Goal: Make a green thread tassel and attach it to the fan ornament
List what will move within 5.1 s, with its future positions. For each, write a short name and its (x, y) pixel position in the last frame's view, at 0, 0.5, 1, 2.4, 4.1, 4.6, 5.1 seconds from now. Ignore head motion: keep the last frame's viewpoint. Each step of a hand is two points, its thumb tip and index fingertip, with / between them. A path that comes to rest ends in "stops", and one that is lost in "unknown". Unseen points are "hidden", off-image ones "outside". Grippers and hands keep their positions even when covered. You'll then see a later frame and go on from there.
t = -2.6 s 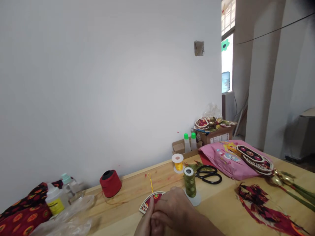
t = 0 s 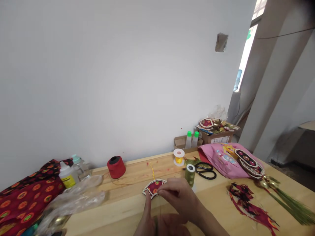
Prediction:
green thread bundle: (156, 226) (157, 211) (130, 193) (130, 198) (130, 201) (134, 198) (150, 206)
left hand: (153, 191)/(185, 213) (155, 187)/(184, 206) (115, 175)/(141, 164) (113, 182)/(131, 166) (131, 179)/(140, 174) (131, 176)/(150, 175) unknown
right hand: (159, 191)/(157, 197) (156, 187)/(153, 192) unknown

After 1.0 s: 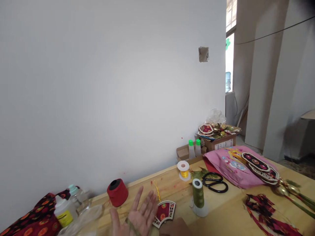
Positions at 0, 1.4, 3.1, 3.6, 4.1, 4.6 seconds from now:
green thread bundle: (133, 227) (134, 232) outside (139, 232) outside (136, 233)
left hand: (115, 205)/(143, 187) (113, 214)/(133, 191) (133, 207)/(142, 201) (133, 203)/(154, 199) unknown

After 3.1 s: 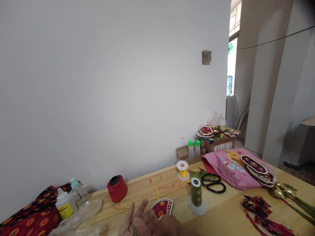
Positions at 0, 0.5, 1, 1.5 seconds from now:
green thread bundle: (134, 229) (138, 225) (156, 234) (135, 226)
left hand: (133, 201)/(143, 195) (133, 197)/(153, 195) unknown
right hand: (148, 235)/outside outside (156, 219)/(157, 223) (151, 233)/(149, 227)

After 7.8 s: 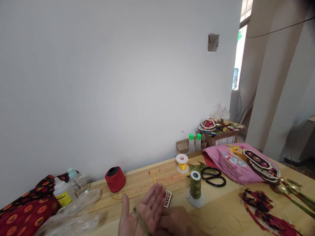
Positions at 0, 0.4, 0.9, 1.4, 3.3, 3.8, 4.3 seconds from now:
green thread bundle: (141, 221) (142, 217) (162, 228) (141, 219) (133, 215) (160, 225) (141, 222)
left hand: (126, 193)/(158, 186) (129, 192)/(155, 183) (167, 200)/(189, 223) (124, 194)/(148, 183) (118, 196)/(137, 179) unknown
right hand: (155, 235)/outside (154, 234)/(158, 233) (162, 211)/(162, 214) outside (152, 235)/(158, 231) (160, 215)/(160, 217) (161, 216)/(163, 223)

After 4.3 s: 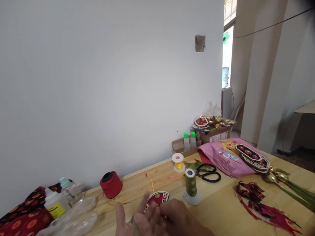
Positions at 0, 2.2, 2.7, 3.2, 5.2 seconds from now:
green thread bundle: (136, 227) hidden (127, 211) (134, 216) (134, 222)

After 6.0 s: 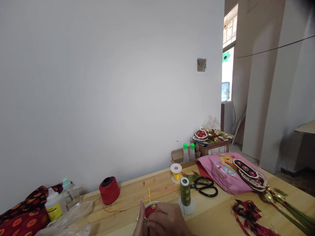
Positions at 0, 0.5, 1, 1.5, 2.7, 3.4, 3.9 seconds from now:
green thread bundle: (148, 230) (152, 231) (145, 223) (135, 199) (165, 176) (172, 212) outside
right hand: (150, 223)/(150, 225) (152, 219)/(147, 225) (153, 214)/(150, 222) (154, 212)/(154, 213) (168, 167)/(168, 171) (166, 207)/(170, 213) outside

